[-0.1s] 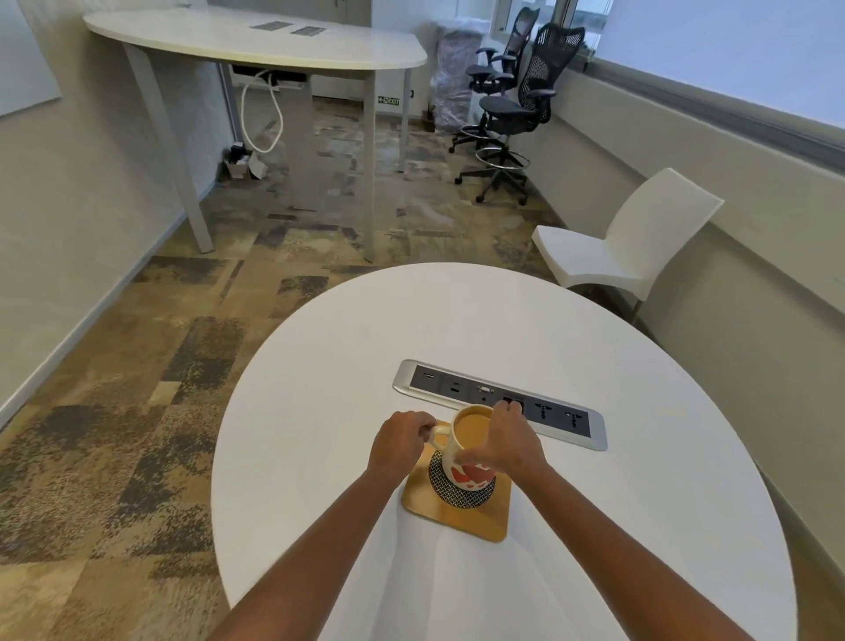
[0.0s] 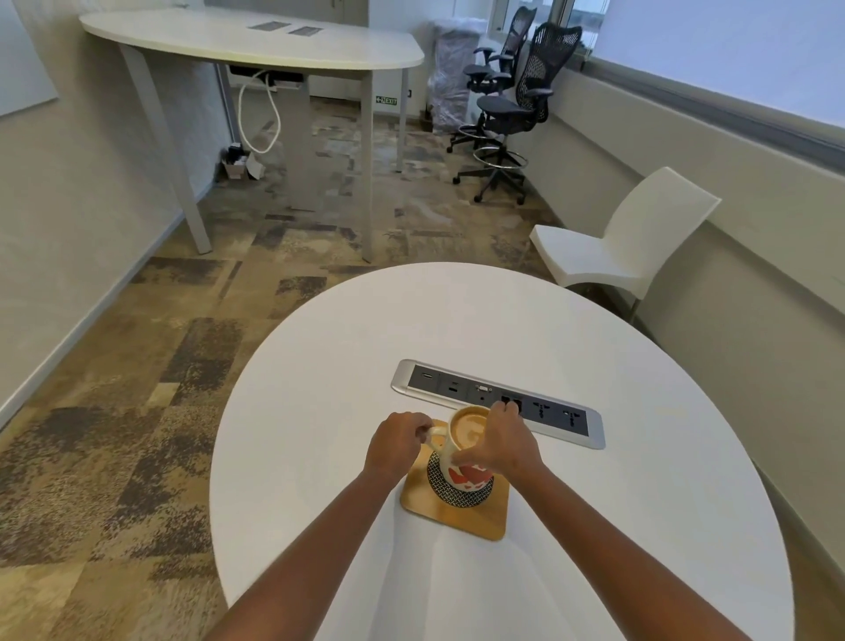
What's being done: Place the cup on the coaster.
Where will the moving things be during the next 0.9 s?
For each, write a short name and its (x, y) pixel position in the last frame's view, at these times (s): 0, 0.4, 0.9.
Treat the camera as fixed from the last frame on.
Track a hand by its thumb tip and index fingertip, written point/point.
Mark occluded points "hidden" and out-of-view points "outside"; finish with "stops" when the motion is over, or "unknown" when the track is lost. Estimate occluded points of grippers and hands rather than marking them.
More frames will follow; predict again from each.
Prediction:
left hand: (416, 427)/(430, 422) (407, 431)/(423, 431) (441, 429)/(438, 408)

